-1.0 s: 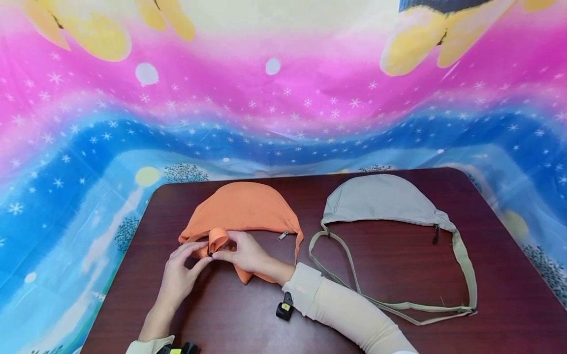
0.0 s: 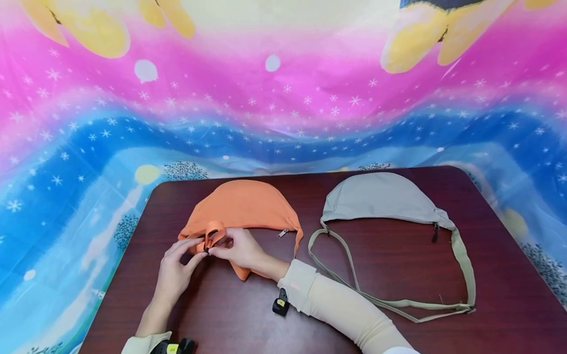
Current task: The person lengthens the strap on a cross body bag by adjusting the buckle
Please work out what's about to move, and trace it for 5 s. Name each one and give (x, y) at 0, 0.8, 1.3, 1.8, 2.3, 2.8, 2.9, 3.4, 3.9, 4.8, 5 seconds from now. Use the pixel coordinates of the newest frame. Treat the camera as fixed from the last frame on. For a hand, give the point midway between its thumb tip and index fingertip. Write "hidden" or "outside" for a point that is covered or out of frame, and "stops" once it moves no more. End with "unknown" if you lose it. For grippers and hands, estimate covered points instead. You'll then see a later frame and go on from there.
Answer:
left hand: (205, 249) (203, 248) (200, 250) (203, 252) (203, 253) (203, 251) (202, 252) (194, 260) (196, 265) (175, 253) (170, 253)
right hand: (211, 250) (210, 251) (209, 250) (209, 251) (209, 250) (212, 250) (212, 250) (221, 265) (231, 272) (254, 281) (262, 280)

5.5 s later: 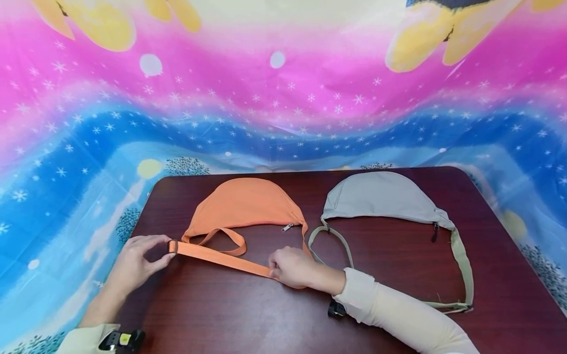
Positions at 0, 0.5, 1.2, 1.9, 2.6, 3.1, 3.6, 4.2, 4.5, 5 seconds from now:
orange crossbody bag: (249, 205) (249, 205) (249, 204) (249, 205) (246, 203) (241, 199) stops
left hand: (172, 248) (171, 248) (171, 250) (185, 239) (190, 233) (183, 217) (180, 211) (180, 210) stops
right hand: (274, 277) (282, 275) (279, 284) (253, 294) (255, 299) (271, 324) (303, 339) (279, 308) (253, 301) (237, 281)

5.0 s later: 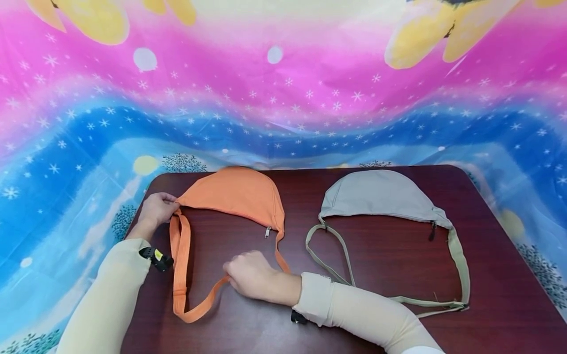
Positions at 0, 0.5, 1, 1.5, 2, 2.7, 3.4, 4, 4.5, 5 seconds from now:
left hand: (179, 204) (176, 204) (177, 200) (248, 209) (332, 237) (432, 284) (434, 302) (426, 286) (419, 248) (428, 250)
right hand: (233, 280) (243, 294) (271, 280) (334, 257) (395, 263) (448, 276) (453, 297) (453, 283) (449, 252) (441, 242)

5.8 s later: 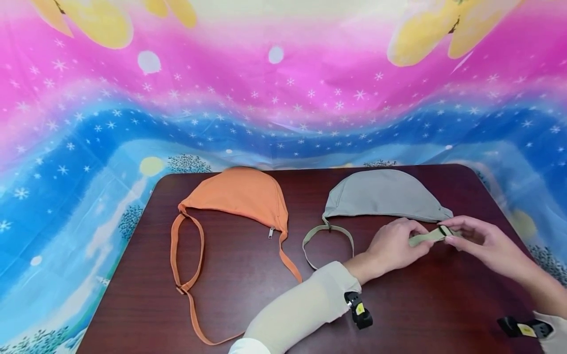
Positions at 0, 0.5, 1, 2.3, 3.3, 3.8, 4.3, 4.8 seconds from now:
left hand: (434, 240) (435, 239) (434, 239) (434, 235) (426, 233) (429, 232) (430, 228) (413, 234)

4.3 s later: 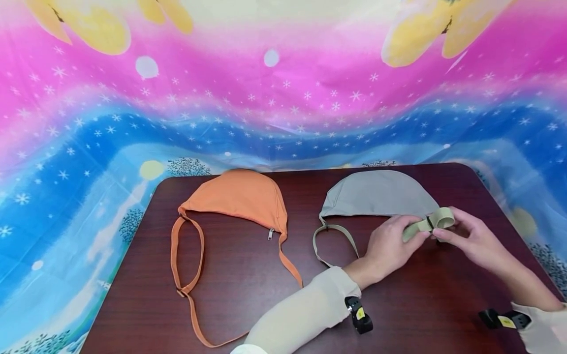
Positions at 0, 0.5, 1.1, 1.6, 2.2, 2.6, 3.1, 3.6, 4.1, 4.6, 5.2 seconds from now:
left hand: (428, 227) (412, 234) (416, 235) (425, 228) (424, 230) (424, 229) (418, 228) (415, 220) (423, 223) (414, 230) (418, 227)
right hand: (439, 227) (447, 222) (448, 220) (443, 220) (440, 223) (437, 223) (440, 221) (439, 221) (431, 223) (439, 219) (430, 225)

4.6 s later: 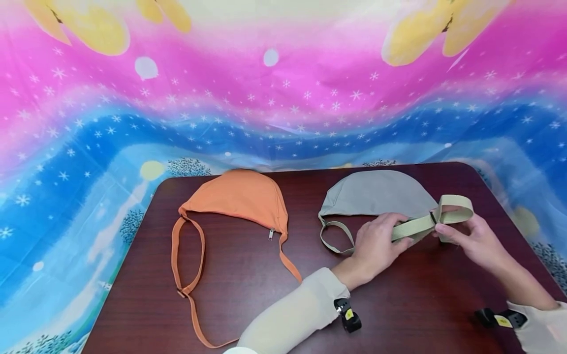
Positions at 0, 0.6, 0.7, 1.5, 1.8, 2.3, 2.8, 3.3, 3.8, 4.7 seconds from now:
left hand: (415, 230) (419, 227) (419, 226) (423, 226) (422, 226) (422, 229) (421, 229) (419, 230) (409, 231) (395, 231)
right hand: (440, 219) (431, 224) (432, 223) (426, 231) (428, 226) (449, 211) (426, 229) (430, 231) (446, 227) (458, 234)

